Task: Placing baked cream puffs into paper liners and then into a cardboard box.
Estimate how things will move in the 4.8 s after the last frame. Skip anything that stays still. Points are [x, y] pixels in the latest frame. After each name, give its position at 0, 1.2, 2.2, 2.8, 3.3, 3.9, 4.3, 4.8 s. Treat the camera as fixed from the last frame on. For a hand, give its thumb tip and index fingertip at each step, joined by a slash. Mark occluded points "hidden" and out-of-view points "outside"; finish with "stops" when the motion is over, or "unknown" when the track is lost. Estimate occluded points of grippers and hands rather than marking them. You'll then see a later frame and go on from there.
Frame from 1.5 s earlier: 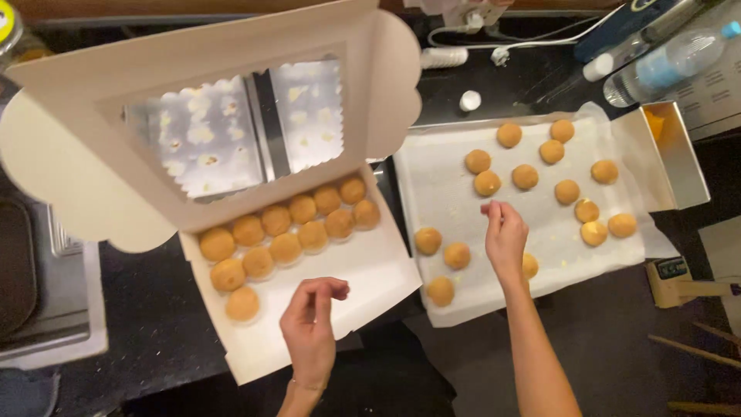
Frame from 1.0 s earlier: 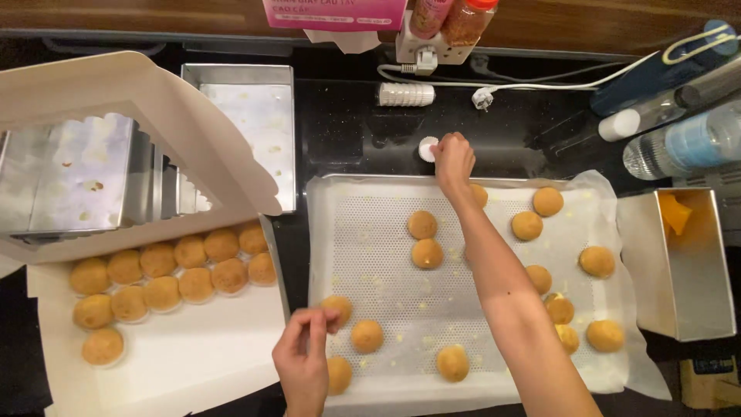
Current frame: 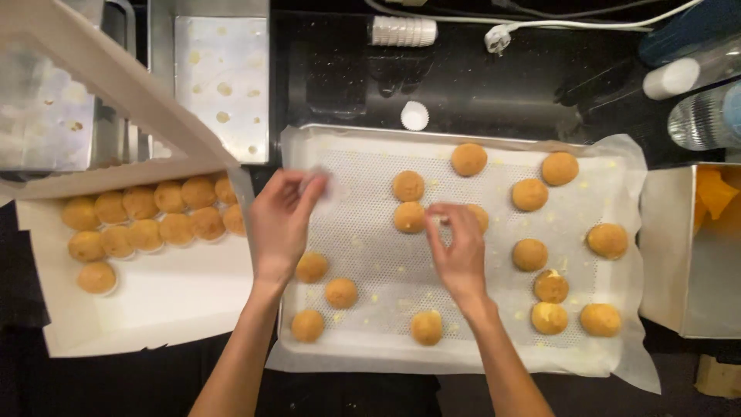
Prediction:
golden cream puff: [340, 293] [95, 355] [134, 284] [125, 274] stops
white paper liner: [315, 183] [33, 371] [124, 299] [125, 290] [125, 290] [125, 290] hidden hidden
left hand: [320, 184]/[318, 182] [1, 379]/[45, 360] [40, 320]/[42, 295] [13, 331]/[23, 312] [277, 234]/[294, 229] [420, 116]/[421, 95] [417, 120]/[418, 103] [417, 109]/[415, 101]
right hand: [427, 221]/[431, 210] outside [102, 312]/[104, 277] [97, 306]/[130, 262] [428, 111]/[446, 110] [431, 120]/[430, 116] [438, 100]/[432, 96] [577, 311]/[570, 298]

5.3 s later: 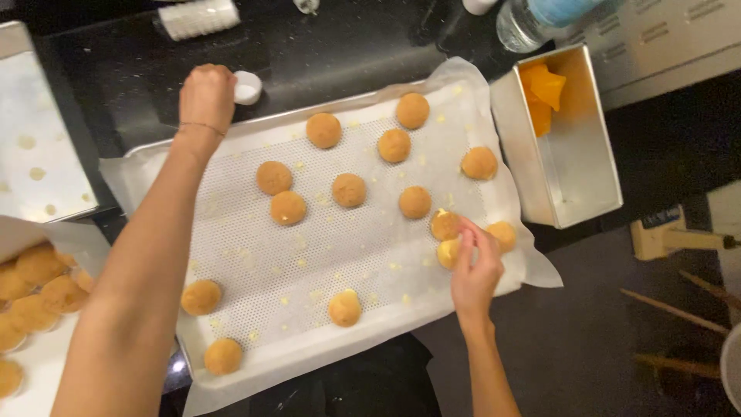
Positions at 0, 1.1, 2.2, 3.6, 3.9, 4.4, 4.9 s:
golden cream puff: [412, 110] [412, 110] [412, 110] [241, 248] outside outside outside
small stack of white paper liners: [245, 87] [250, 96] [249, 89] [297, 73] stops
white paper liner: hidden hidden [242, 79] [137, 284] outside outside hidden
left hand: [233, 79]/[229, 82] [237, 95]/[234, 84] [240, 92]/[233, 82] [120, 286]/[123, 280] outside outside outside
right hand: [467, 234]/[463, 221] [256, 83]/[252, 71] [255, 82]/[243, 65] [219, 289]/[217, 226] outside outside outside

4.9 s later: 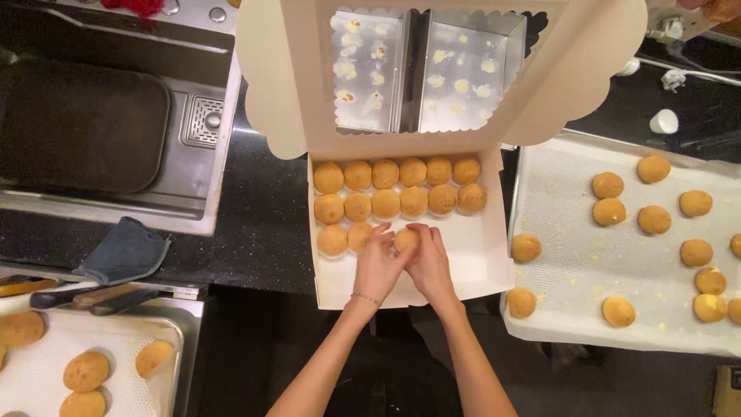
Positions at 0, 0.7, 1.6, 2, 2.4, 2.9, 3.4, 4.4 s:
left hand: [416, 250]/[395, 229] [370, 250]/[367, 237] [718, 120]/[709, 108] [683, 123]/[674, 121] [684, 127]/[673, 117] [690, 113]/[682, 113] [703, 113]/[691, 121] [721, 112]/[715, 111]
right hand: [397, 256]/[408, 225] [404, 236]/[422, 216] [689, 124]/[691, 129] [702, 127]/[705, 126] [714, 126]/[715, 124] [715, 119]/[694, 120] [727, 125]/[736, 112] outside/[740, 114]

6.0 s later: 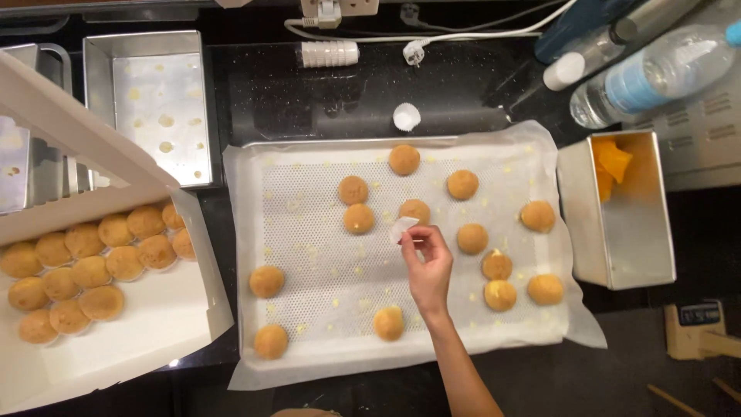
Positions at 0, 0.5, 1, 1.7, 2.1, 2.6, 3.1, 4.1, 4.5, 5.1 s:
golden cream puff: [471, 239] [471, 239] [471, 239] [471, 239] [471, 239] [481, 247] [471, 264] [97, 328] [125, 295] [154, 283]
white paper liner: [404, 229] [333, 346] [431, 338] [331, 340] [339, 346] [358, 336] [334, 296] [144, 311] [154, 306] [168, 299]
right hand: [406, 236]/[408, 234] [327, 390]/[322, 371] [418, 348]/[422, 337] [551, 301]/[553, 271] [553, 308]/[556, 274] [480, 264]/[477, 233] [457, 288]/[464, 247] [63, 365]/[33, 317] [117, 318]/[105, 278] [135, 298]/[155, 266]

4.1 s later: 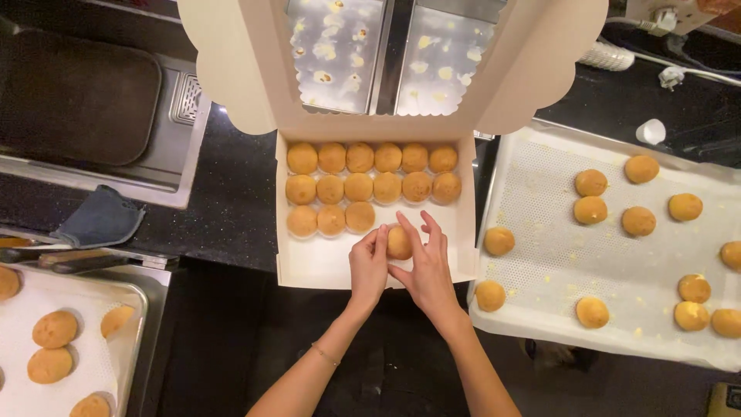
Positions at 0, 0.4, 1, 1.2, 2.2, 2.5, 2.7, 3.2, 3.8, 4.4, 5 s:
golden cream puff: [398, 242] [392, 222] [398, 217] stops
small stack of white paper liners: [651, 131] [651, 131] [651, 131] [651, 131] [645, 132] [642, 128] [630, 128] [625, 130] [584, 140] [512, 246] [369, 253]
left hand: [385, 227]/[395, 229] [363, 226]/[365, 219] [359, 238]/[366, 233] [437, 216]/[440, 213] [655, 126]/[656, 116] [645, 121]/[650, 117] [628, 120]/[633, 117] [636, 116]/[639, 111] [613, 123]/[617, 119] [540, 240]/[542, 230] [390, 255]/[380, 252]
right hand: [388, 264]/[398, 217] [389, 240]/[399, 203] [432, 226]/[449, 203] [674, 156]/[668, 160] [675, 127]/[674, 128] [740, 133]/[740, 122] [728, 183]/[729, 173] [658, 125]/[673, 122] [618, 130]/[631, 125] [543, 238]/[542, 231] [433, 244]/[434, 240]

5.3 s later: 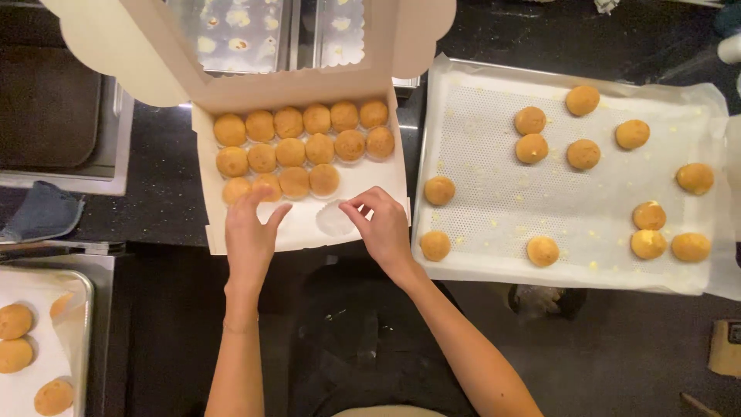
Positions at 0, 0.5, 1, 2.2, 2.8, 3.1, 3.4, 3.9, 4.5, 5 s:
golden cream puff: [434, 244] [443, 254] [449, 251] [345, 209] [385, 176] [375, 176] [368, 186] stops
small stack of white paper liners: [294, 222] [279, 224] [279, 224] [279, 224] [279, 224] [279, 224] [269, 227] [353, 218] [379, 225] [392, 226]
white paper liner: [335, 218] [373, 246] [390, 246] [326, 209] [375, 187] [365, 188] [360, 194] [360, 194] hidden hidden
white paper liner: hidden hidden hidden hidden hidden hidden hidden [349, 213] [326, 220] [362, 213]
left hand: [290, 215]/[278, 203] [379, 253]/[378, 238] [390, 248]/[389, 241] [314, 199]/[326, 188] [246, 176]/[238, 155] [209, 197]/[209, 184] [229, 206]/[230, 202] [338, 215]/[340, 203] [324, 213]/[325, 210] [360, 206]/[359, 202]
right hand: [342, 213]/[349, 211] [467, 267]/[452, 239] [465, 275]/[457, 247] [312, 222]/[325, 179] [357, 178]/[377, 158] [344, 175]/[363, 161] [265, 221]/[281, 212] [359, 214]/[357, 214] [385, 217]/[385, 215] [473, 210]/[463, 186]

